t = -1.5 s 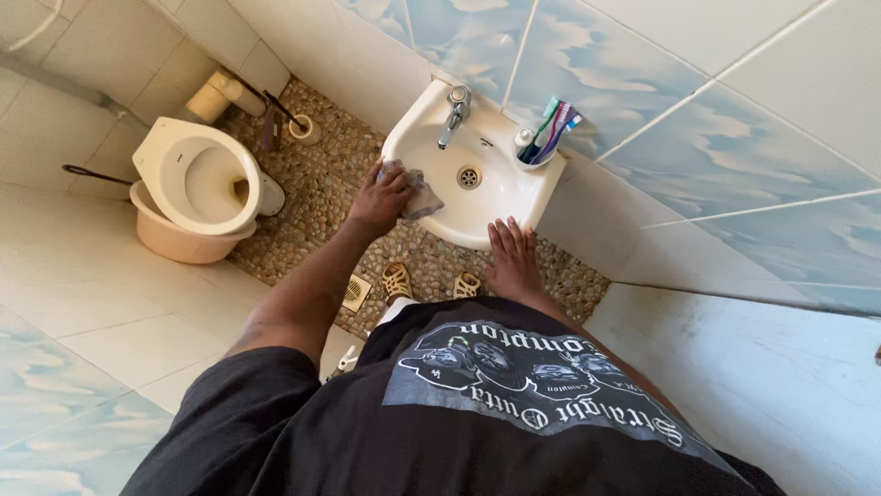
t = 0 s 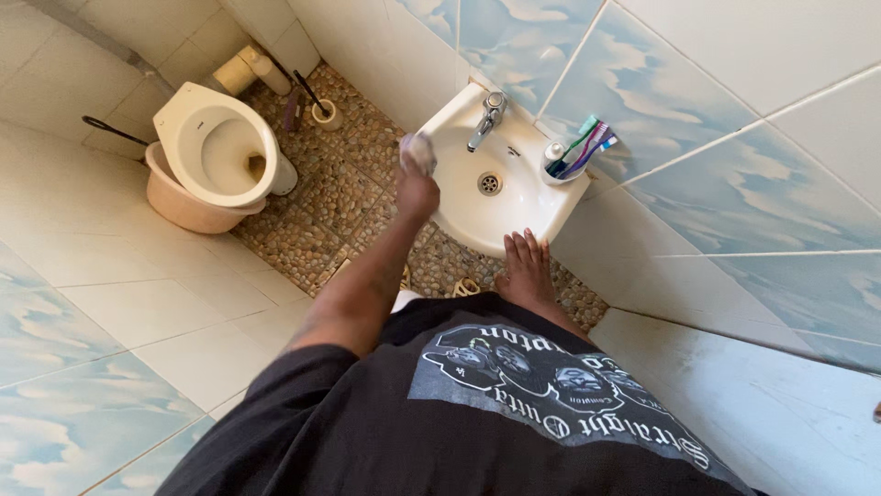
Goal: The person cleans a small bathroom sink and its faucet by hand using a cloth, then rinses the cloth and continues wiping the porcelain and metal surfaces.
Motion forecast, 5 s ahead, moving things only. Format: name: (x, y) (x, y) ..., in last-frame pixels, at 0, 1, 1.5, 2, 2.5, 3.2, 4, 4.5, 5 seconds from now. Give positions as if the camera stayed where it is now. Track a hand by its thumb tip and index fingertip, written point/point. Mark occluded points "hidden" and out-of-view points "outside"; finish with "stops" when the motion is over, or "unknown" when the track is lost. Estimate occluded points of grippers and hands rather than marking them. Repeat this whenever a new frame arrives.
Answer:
grey-purple cleaning cloth: (418, 153) (482, 96) (469, 106) (459, 113) (479, 100) (436, 195) (460, 211) (449, 170) (458, 171)
left hand: (427, 178)/(399, 152) (479, 116)/(465, 87) (474, 120)/(455, 108) (464, 127)/(444, 120) (479, 121)/(461, 105) (454, 210)/(442, 210) (495, 240)/(491, 217) (468, 198)/(465, 178) (455, 188)/(466, 161)
right hand: (499, 278)/(509, 238) (465, 252)/(489, 229) (455, 231)/(477, 215) (453, 234)/(474, 218) (452, 244)/(474, 229) (473, 264)/(485, 232) (479, 265)/(494, 239) stops

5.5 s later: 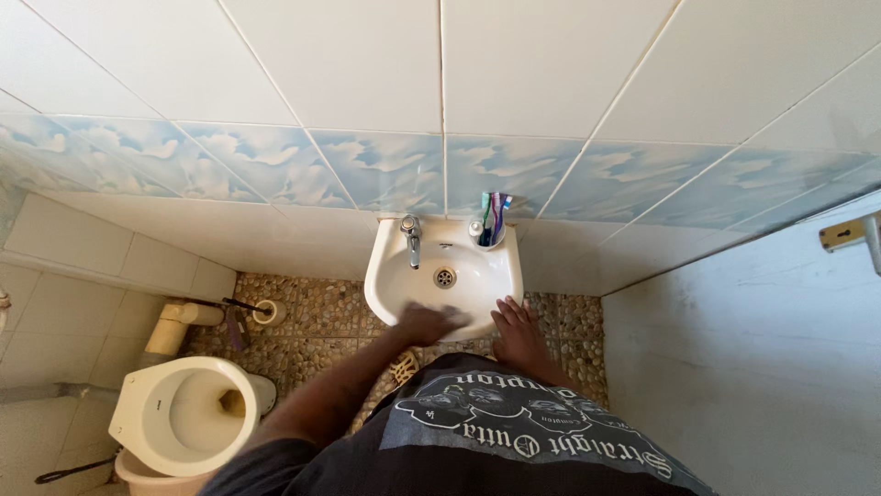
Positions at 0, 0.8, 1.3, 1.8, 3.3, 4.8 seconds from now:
grey-purple cleaning cloth: (445, 318) (418, 299) (471, 294) (434, 277) (410, 287) (433, 311)
left hand: (458, 329)/(466, 319) (447, 318)/(433, 295) (484, 312)/(489, 293) (456, 292)/(438, 263) (440, 314)/(428, 294) (460, 330)/(460, 322)
right hand: (495, 345)/(495, 312) (488, 348)/(493, 307) (493, 347)/(492, 306) (493, 345)/(493, 305) (505, 352)/(494, 312) (475, 346)/(485, 310)

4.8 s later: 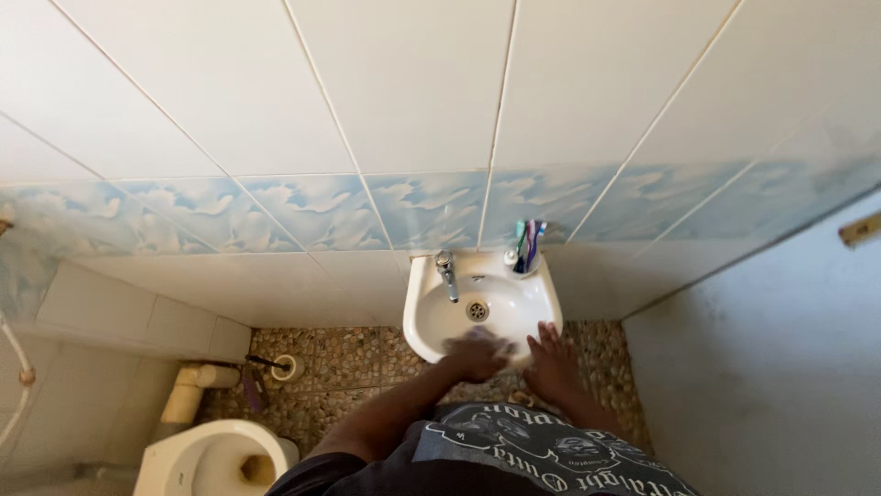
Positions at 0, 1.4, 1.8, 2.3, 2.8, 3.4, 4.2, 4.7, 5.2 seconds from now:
grey-purple cleaning cloth: (479, 342) (508, 341) (480, 335) (496, 350) (489, 351) (488, 355) (490, 345) (496, 356) (490, 337)
left hand: (510, 358)/(506, 351) (528, 354)/(520, 340) (509, 349)/(498, 333) (507, 373)/(499, 346) (491, 374)/(483, 351) (486, 378)/(484, 354) (494, 368)/(484, 357) (504, 369)/(498, 354) (484, 378)/(485, 350)
right hand: (525, 373)/(530, 337) (520, 367)/(519, 335) (518, 376)/(519, 336) (551, 365)/(554, 337) (537, 361)/(541, 338) (551, 364)/(552, 347) (524, 356)/(518, 340) (496, 362)/(489, 348) (490, 355)/(489, 353)

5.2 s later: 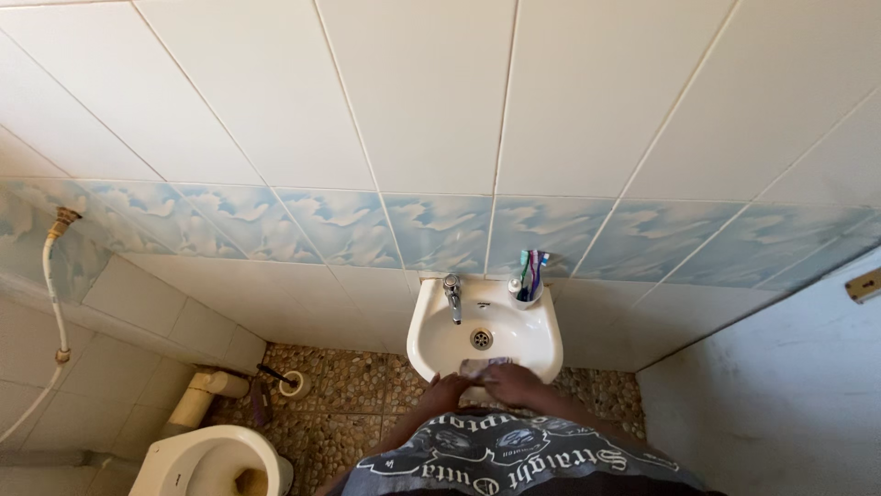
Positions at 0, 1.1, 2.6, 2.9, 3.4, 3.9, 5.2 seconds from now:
grey-purple cleaning cloth: (485, 366) (493, 335) (453, 378) (501, 378) (526, 367) (497, 378) (539, 335)
left hand: (475, 408)/(479, 380) (461, 412)/(450, 389) (455, 410)/(451, 379) (453, 409)/(450, 372) (457, 410)/(453, 373) stops
right hand: (482, 385)/(483, 383) (485, 360)/(493, 344) (459, 382)/(460, 379) (507, 397)/(506, 372) (533, 382)/(524, 368) (497, 396)/(495, 386) (543, 350)/(559, 326)

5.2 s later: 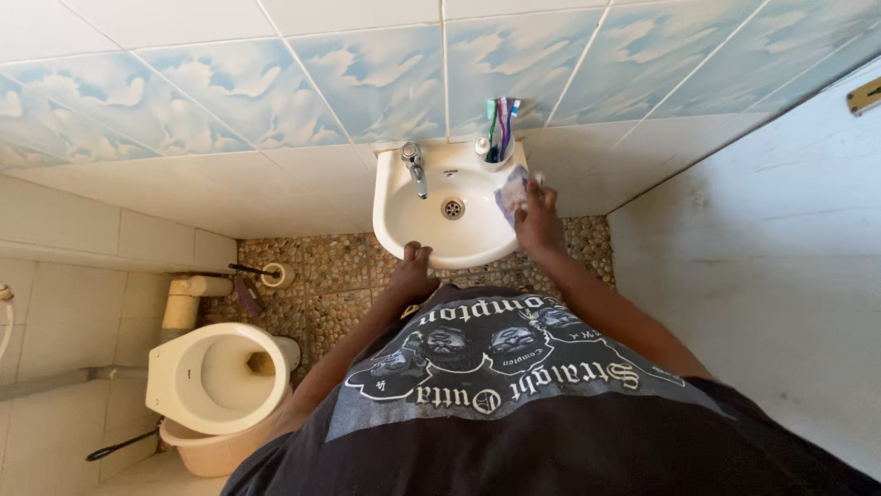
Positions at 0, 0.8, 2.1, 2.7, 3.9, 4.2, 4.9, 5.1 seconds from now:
grey-purple cleaning cloth: (513, 194) (519, 201) (449, 254) (417, 248) (425, 253) (405, 248) (424, 202) (458, 206)
left hand: (439, 283)/(427, 247) (441, 283)/(428, 249) (437, 280)/(428, 249) (407, 270)/(401, 260) (364, 288)/(358, 277) (393, 285)/(387, 274) (391, 302)/(384, 293) (390, 301)/(383, 293)
right hand: (518, 210)/(535, 181) (519, 214)/(541, 183) (448, 261)/(452, 244) (414, 268)/(422, 253) (420, 261)/(439, 247) (403, 244)/(416, 247) (418, 219)/(416, 197) (440, 223)/(451, 202)

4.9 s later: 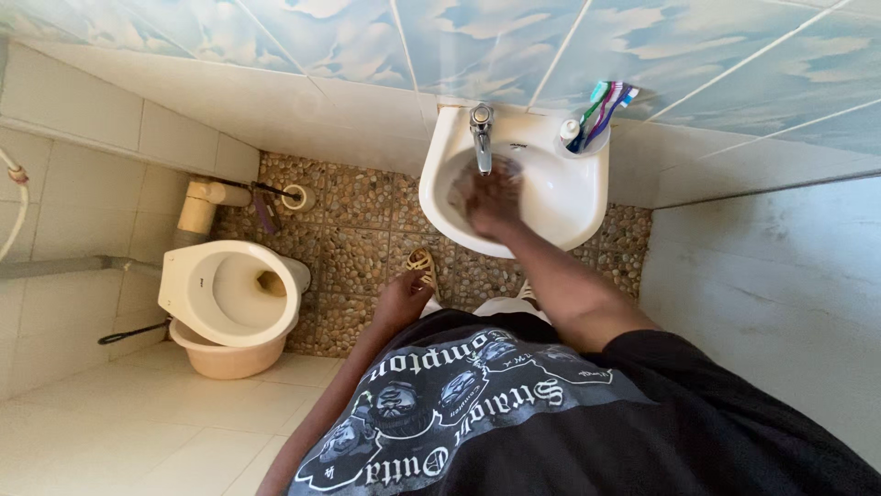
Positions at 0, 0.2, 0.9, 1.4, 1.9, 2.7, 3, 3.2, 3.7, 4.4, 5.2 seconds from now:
grey-purple cleaning cloth: (485, 182) (524, 198) (488, 217) (510, 223) (539, 177) (510, 177) (553, 199) (516, 221) (540, 199) (521, 223) (460, 197)
left hand: (429, 289)/(423, 275) (429, 288)/(422, 276) (498, 240)/(504, 229) (515, 237)/(509, 226) (544, 209)/(541, 176) (520, 201)/(513, 166) (567, 233)/(569, 208) (526, 237)/(530, 229) (553, 229)/(551, 206) (560, 245)/(560, 226) (487, 225)/(472, 214)
right hand: (474, 201)/(477, 174) (500, 214)/(515, 190) (541, 255)/(552, 232) (545, 254)/(558, 225) (549, 259)/(561, 228) stops

